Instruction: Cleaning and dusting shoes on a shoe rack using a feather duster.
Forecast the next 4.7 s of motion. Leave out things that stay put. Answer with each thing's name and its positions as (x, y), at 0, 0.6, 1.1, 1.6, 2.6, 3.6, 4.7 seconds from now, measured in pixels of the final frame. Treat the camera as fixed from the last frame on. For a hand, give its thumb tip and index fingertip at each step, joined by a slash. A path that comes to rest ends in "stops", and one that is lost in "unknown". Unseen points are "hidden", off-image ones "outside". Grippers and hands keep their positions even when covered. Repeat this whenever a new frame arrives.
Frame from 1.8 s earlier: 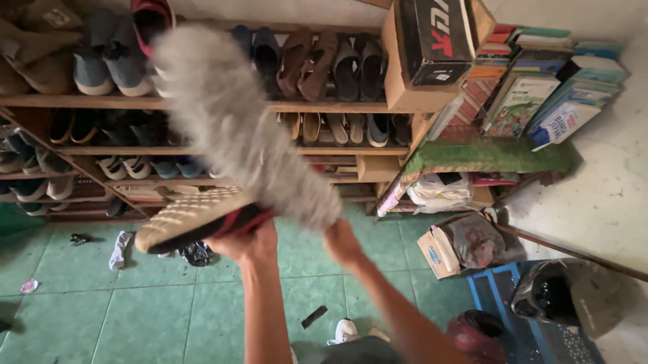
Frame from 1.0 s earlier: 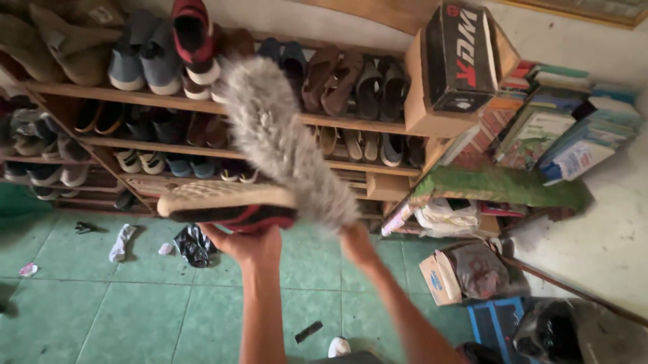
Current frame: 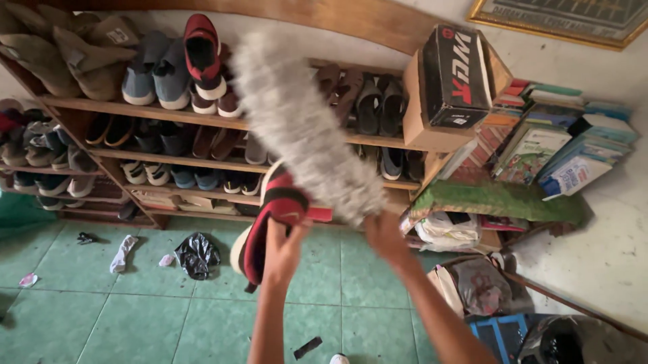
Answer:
gray fluffy duster: (307, 131) (308, 131) (247, 176) (264, 136) (259, 141) (339, 153) (322, 149)
red slip-on sneaker with black strap: (269, 224) (263, 222) (289, 208) (283, 213) (256, 212) (302, 222) (276, 221)
left hand: (300, 225)/(294, 206) (305, 243)/(299, 211) (312, 248)/(311, 211) (303, 250)/(310, 225) (304, 243)/(309, 221) (244, 215)/(313, 209) (221, 239)/(270, 236)
right hand: (367, 219)/(366, 221) (367, 213)/(375, 214) (345, 242)/(341, 236) (353, 216)/(354, 213) (349, 238)/(344, 227) (372, 244)/(366, 230) (356, 236)/(351, 234)

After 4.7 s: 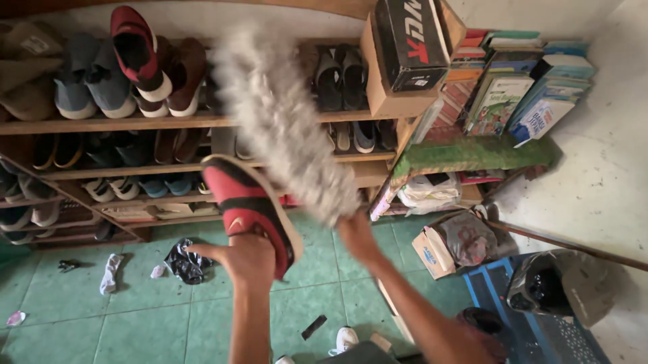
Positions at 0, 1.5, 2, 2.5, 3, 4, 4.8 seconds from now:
gray fluffy duster: (287, 131) (251, 124) (250, 112) (269, 109) (249, 206) (247, 190) (251, 200)
red slip-on sneaker with black strap: (251, 214) (233, 199) (255, 201) (209, 199) (139, 162) (142, 178) (136, 169)
left hand: (198, 243)/(247, 231) (213, 223)/(249, 197) (224, 232)/(237, 208) (203, 220)/(234, 199) (141, 187)/(167, 181) (118, 170)/(159, 162) (131, 172)/(166, 161)
right hand: (336, 214)/(331, 213) (288, 232)/(292, 211) (305, 211)/(306, 182) (324, 201)/(318, 211) (341, 235)/(337, 230) (338, 216)/(343, 216) (336, 222)/(339, 217)

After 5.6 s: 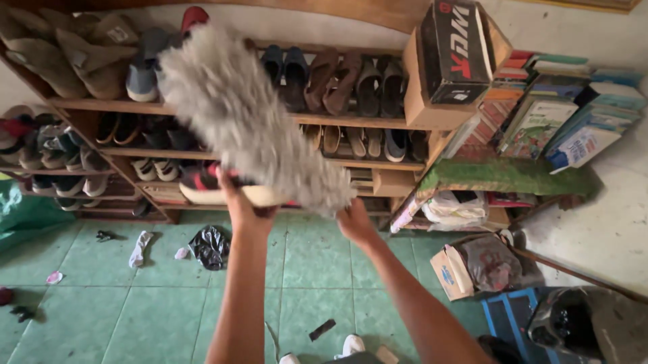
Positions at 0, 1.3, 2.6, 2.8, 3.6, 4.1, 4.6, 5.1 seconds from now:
gray fluffy duster: (258, 126) (337, 76) (298, 36) (276, 38) (219, 120) (245, 171) (319, 214) (339, 230)
red slip-on sneaker with black strap: (225, 187) (266, 107) (268, 61) stops
red slip-on sneaker with black strap: (194, 20) (194, 20) (226, 65) (223, 66) (141, 90) (176, 148) (259, 198) (300, 246)
left hand: (218, 170)/(249, 164) (240, 85)/(275, 95) (216, 56)/(218, 66) (227, 57)/(224, 71) (124, 99)/(147, 98) (168, 161)/(188, 155) (256, 204)/(267, 194) (287, 236)/(301, 219)
right hand: (333, 207)/(324, 194) (348, 161)/(350, 155) (323, 103)/(322, 100) (310, 103)/(308, 106) (302, 176)/(293, 167) (322, 236)/(313, 214) (404, 288)/(393, 271) (418, 289)/(410, 297)

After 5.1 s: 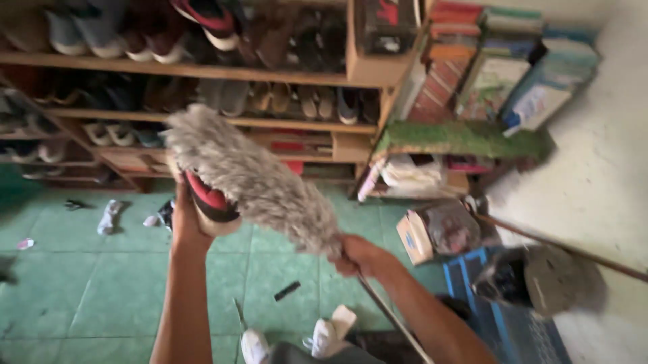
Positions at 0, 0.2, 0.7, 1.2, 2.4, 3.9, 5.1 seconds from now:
gray fluffy duster: (258, 182) (267, 189) (242, 191) (215, 179) (198, 178) (207, 132) (162, 58)
red slip-on sneaker with black strap: (208, 192) (172, 173) (154, 182) (127, 169) (113, 159) (169, 197) (120, 122)
left hand: (178, 176)/(203, 164) (155, 171)/(174, 169) (138, 186)/(159, 174) (104, 160)/(129, 157) (97, 164)/(137, 152) (145, 185)/(172, 164) (108, 109)/(123, 98)
right hand: (333, 238)/(327, 246) (345, 227)/(346, 223) (312, 225)/(302, 232) (278, 222)/(272, 232) (271, 219)/(276, 225) (281, 205)/(274, 185) (228, 146)/(228, 129)

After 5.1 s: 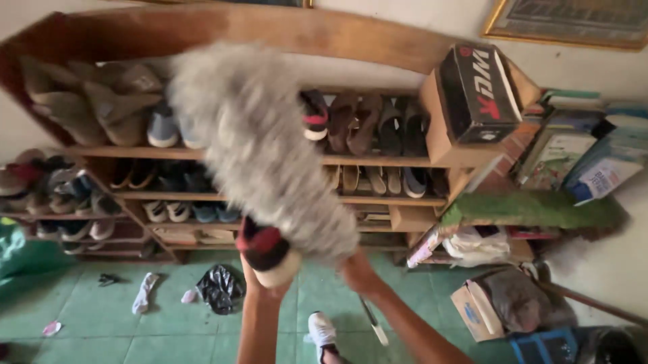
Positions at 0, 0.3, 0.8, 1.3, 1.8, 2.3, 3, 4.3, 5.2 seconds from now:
gray fluffy duster: (268, 157) (254, 104) (230, 54) (224, 58) stops
red slip-on sneaker with black strap: (313, 113) (313, 113) (313, 113) (296, 107) (324, 105) (322, 101) (303, 121) (331, 228) (327, 212)
red slip-on sneaker with black strap: (265, 243) (260, 169) (243, 137) (255, 120) (295, 119) (292, 118) (260, 131) (310, 233) (310, 211)
left hand: (251, 227)/(265, 214) (242, 159)/(259, 155) (218, 137)/(237, 131) (248, 113)/(252, 117) (291, 114)/(287, 119) (286, 117)/(275, 114) (271, 173)/(253, 151) (318, 249)/(306, 237) (316, 223)/(306, 209)
right hand: (338, 247)/(337, 228) (331, 170)/(322, 163) (283, 59)/(279, 40) (307, 127)/(310, 119) (311, 108)/(319, 118) (302, 142)/(303, 120) (298, 161)/(309, 139) (331, 248)/(336, 234) (320, 221)/(329, 211)

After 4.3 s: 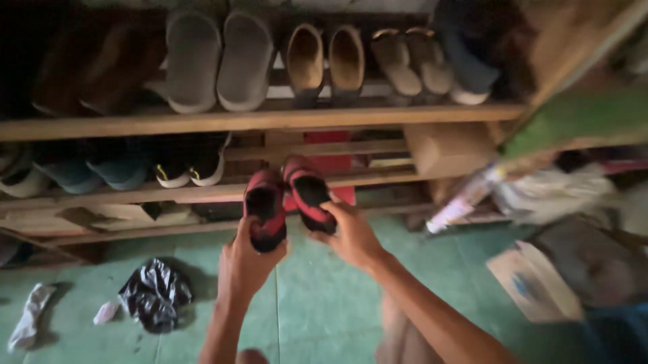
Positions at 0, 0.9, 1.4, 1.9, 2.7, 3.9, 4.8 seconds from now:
red slip-on sneaker with black strap: (310, 195) (303, 166) (299, 167) (302, 169) (295, 165) (262, 136) (262, 136)
red slip-on sneaker with black strap: (265, 209) (272, 166) (269, 171) (270, 172) (264, 167) (221, 137) (221, 137)
black sneaker with yellow heel stripe: (173, 164) (173, 164) (173, 164) (189, 170) (180, 164) (180, 164) hidden
black sneaker with yellow heel stripe: (208, 161) (208, 161) (208, 161) (229, 168) (219, 163) (219, 163) hidden
left hand: (284, 242)/(257, 218) (285, 187)/(264, 162) (274, 187)/(249, 162) (235, 188)/(229, 180) (278, 192)/(246, 167) unknown
right hand: (312, 237)/(320, 207) (292, 183)/(306, 164) (298, 194)/(306, 166) (292, 196)/(305, 169) (289, 195)/(304, 160) unknown

